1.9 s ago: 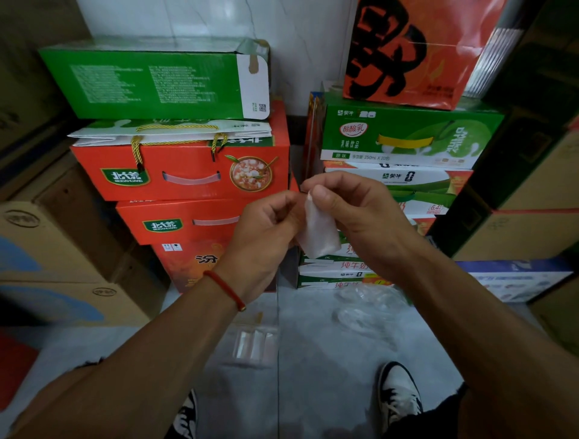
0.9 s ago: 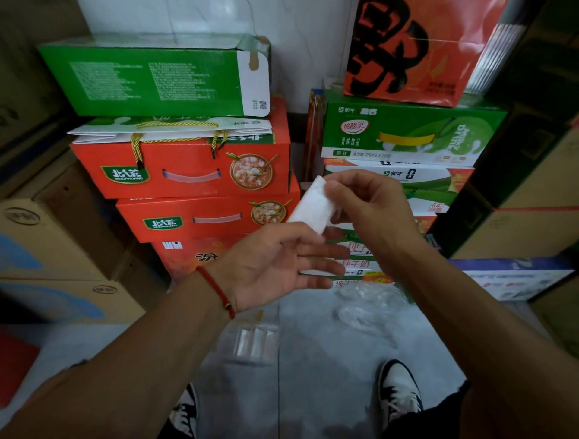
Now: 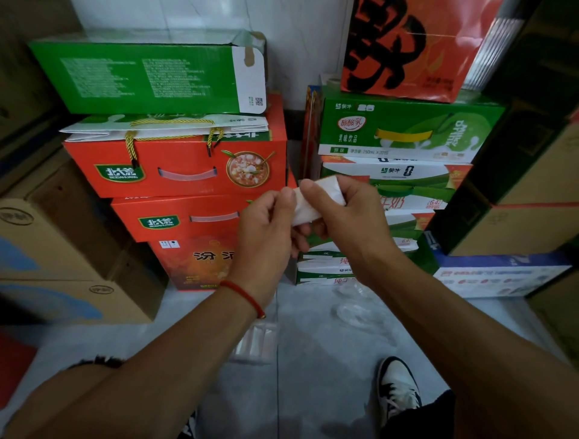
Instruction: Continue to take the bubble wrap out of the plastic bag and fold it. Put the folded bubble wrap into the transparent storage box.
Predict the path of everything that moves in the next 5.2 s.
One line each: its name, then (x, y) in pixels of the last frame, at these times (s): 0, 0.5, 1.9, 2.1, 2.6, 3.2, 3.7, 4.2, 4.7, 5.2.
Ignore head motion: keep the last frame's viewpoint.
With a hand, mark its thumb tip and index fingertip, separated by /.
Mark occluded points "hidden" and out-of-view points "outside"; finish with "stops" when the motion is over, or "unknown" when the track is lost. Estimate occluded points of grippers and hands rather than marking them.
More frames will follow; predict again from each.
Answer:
folded white plastic wrap: (316, 200) (292, 199) (300, 196) (300, 198) (305, 206) (300, 215) (294, 214) (275, 223) (261, 295) (256, 338)
left hand: (287, 188)/(301, 211) (266, 180)/(277, 203) (277, 206)/(289, 192) (279, 207)/(291, 196) (272, 204)/(295, 198) (287, 212)/(293, 216) (279, 211)/(283, 214) (257, 230)/(258, 234) (211, 304)/(210, 304) (205, 308)/(201, 311)
right hand: (306, 182)/(306, 200) (308, 181)/(309, 204) (321, 206)/(310, 197) (322, 203)/(307, 192) (319, 205)/(318, 189) (301, 211)/(305, 215) (309, 205)/(309, 214) (297, 211)/(293, 215) (270, 276)/(269, 282) (257, 324)/(260, 323)

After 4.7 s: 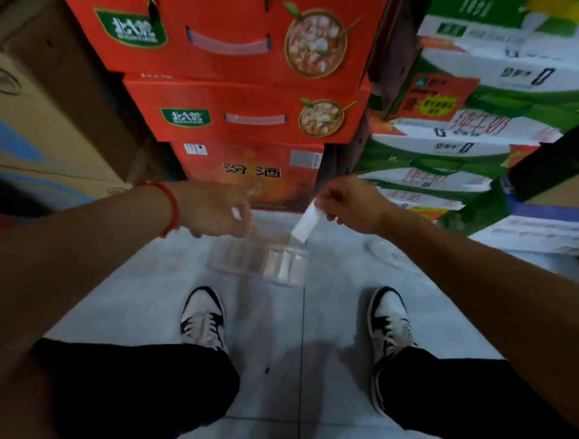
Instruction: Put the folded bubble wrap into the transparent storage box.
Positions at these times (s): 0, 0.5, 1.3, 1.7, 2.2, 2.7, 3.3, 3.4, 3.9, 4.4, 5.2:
folded white plastic wrap: (308, 221) (287, 260) (284, 265) (286, 264) (292, 261) (289, 261) stops
left hand: (255, 226)/(252, 225) (244, 228)/(239, 231) (247, 229)/(249, 228) (249, 227)/(251, 224) (250, 228)/(244, 230) (252, 228)/(245, 228) (252, 230)/(246, 228) (252, 230)/(247, 227) stops
right hand: (321, 201)/(320, 207) (289, 248)/(291, 247) (287, 270)/(291, 257) (290, 268)/(295, 253) (288, 274)/(299, 251) (286, 272)/(297, 246) (281, 272)/(290, 253) (284, 266)/(294, 251) (291, 266)/(298, 263) (288, 267)/(293, 265) (284, 275)/(290, 253)

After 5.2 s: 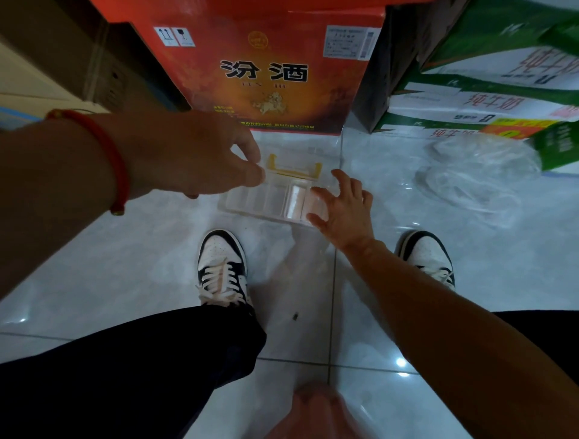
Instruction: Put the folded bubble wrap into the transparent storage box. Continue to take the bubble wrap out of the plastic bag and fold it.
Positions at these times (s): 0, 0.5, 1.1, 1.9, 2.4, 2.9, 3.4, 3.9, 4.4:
folded white plastic wrap: (314, 205) (311, 204) (314, 206) (314, 205) (314, 204) (313, 202) (333, 211) stops
translucent plastic bag: (471, 195) (471, 195) (471, 195) (471, 195) (471, 195) (471, 195) (471, 195) (470, 202) outside
left hand: (273, 174)/(266, 168) (272, 174)/(267, 167) (280, 169)/(273, 160) (307, 169)/(300, 160) (307, 166)/(300, 160) (303, 176)/(295, 169) (391, 149)/(373, 142) (452, 162)/(435, 149) outside
right hand: (312, 219)/(319, 191) (305, 216)/(313, 187) (327, 210)/(329, 197) (320, 233)/(318, 213) (319, 233)/(318, 213) (318, 229)/(316, 204) (428, 214)/(426, 192) (440, 198)/(436, 187) outside

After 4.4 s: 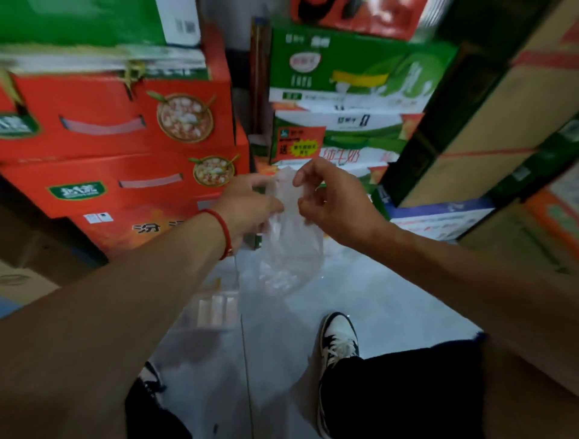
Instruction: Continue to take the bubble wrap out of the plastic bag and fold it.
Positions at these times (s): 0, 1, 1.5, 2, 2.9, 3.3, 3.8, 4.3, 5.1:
translucent plastic bag: (289, 234) (248, 192) (248, 207) (229, 203) (231, 151) (247, 178) (235, 173) (218, 161) (224, 157)
left hand: (280, 209)/(286, 191) (245, 145)/(243, 158) (237, 157)/(239, 147) (206, 132)/(209, 130) (236, 172)/(215, 95) (239, 179)/(233, 136) (212, 185)/(213, 147) (206, 161)/(193, 129) (204, 131)/(232, 135)
right hand: (306, 204)/(299, 185) (275, 140)/(281, 146) (264, 149)/(253, 156) (224, 171)/(238, 166) (261, 140)/(271, 109) (254, 161)/(266, 146) (233, 180)/(231, 142) (248, 159)/(237, 129) (275, 134)/(274, 150)

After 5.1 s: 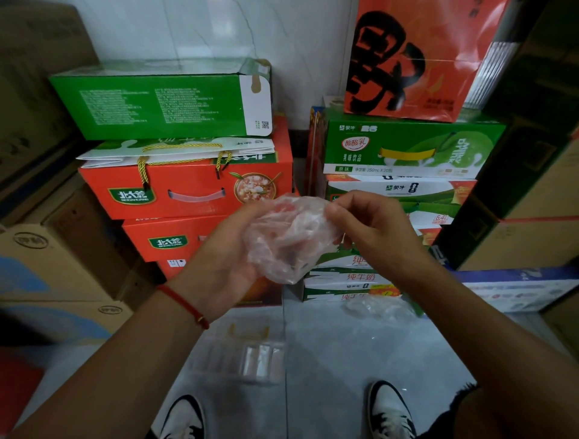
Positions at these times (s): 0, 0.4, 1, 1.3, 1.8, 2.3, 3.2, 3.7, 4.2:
translucent plastic bag: (289, 237) (298, 232) (275, 241) (277, 248) (304, 259) (325, 242) (322, 235) (333, 231) (302, 286)
left hand: (273, 209)/(294, 209) (298, 238)/(292, 236) (221, 226)/(224, 210) (253, 230)/(256, 214) (264, 243)/(264, 224) (253, 232)/(251, 224) (226, 216)/(223, 204) (224, 218)/(229, 213) (317, 243)/(305, 204)
right hand: (330, 209)/(328, 223) (308, 227)/(316, 232) (305, 242)/(312, 227) (295, 252)/(301, 257) (331, 210)/(326, 216) (382, 205)/(377, 215) (389, 207)/(382, 209) (404, 185)/(395, 192) (315, 211)/(314, 215)

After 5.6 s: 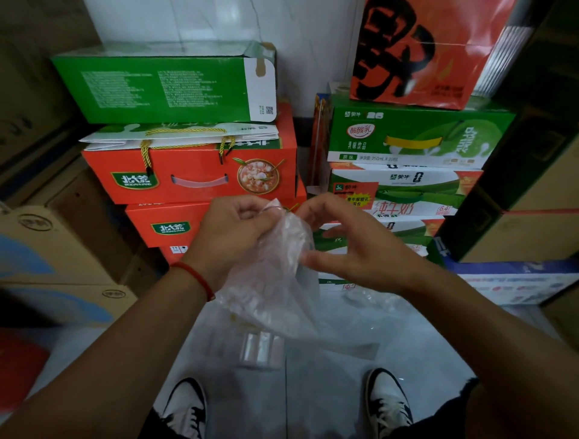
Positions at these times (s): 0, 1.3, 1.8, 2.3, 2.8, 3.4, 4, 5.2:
translucent plastic bag: (276, 281) (247, 244) (249, 237) (249, 235) (247, 233) (248, 234) (252, 240) (248, 232)
left hand: (277, 210)/(282, 213) (190, 184)/(196, 192) (181, 183)/(188, 182) (167, 184)/(175, 187) (157, 184)/(164, 188) (163, 188)/(172, 191) (169, 188)/(182, 186) (148, 181)/(158, 182)
right hand: (300, 258)/(298, 226) (326, 220)/(321, 223) (343, 218)/(344, 237) (348, 210)/(344, 206) (340, 216)/(341, 205) (343, 193)/(345, 190) (343, 200)/(348, 207) (350, 197)/(342, 202)

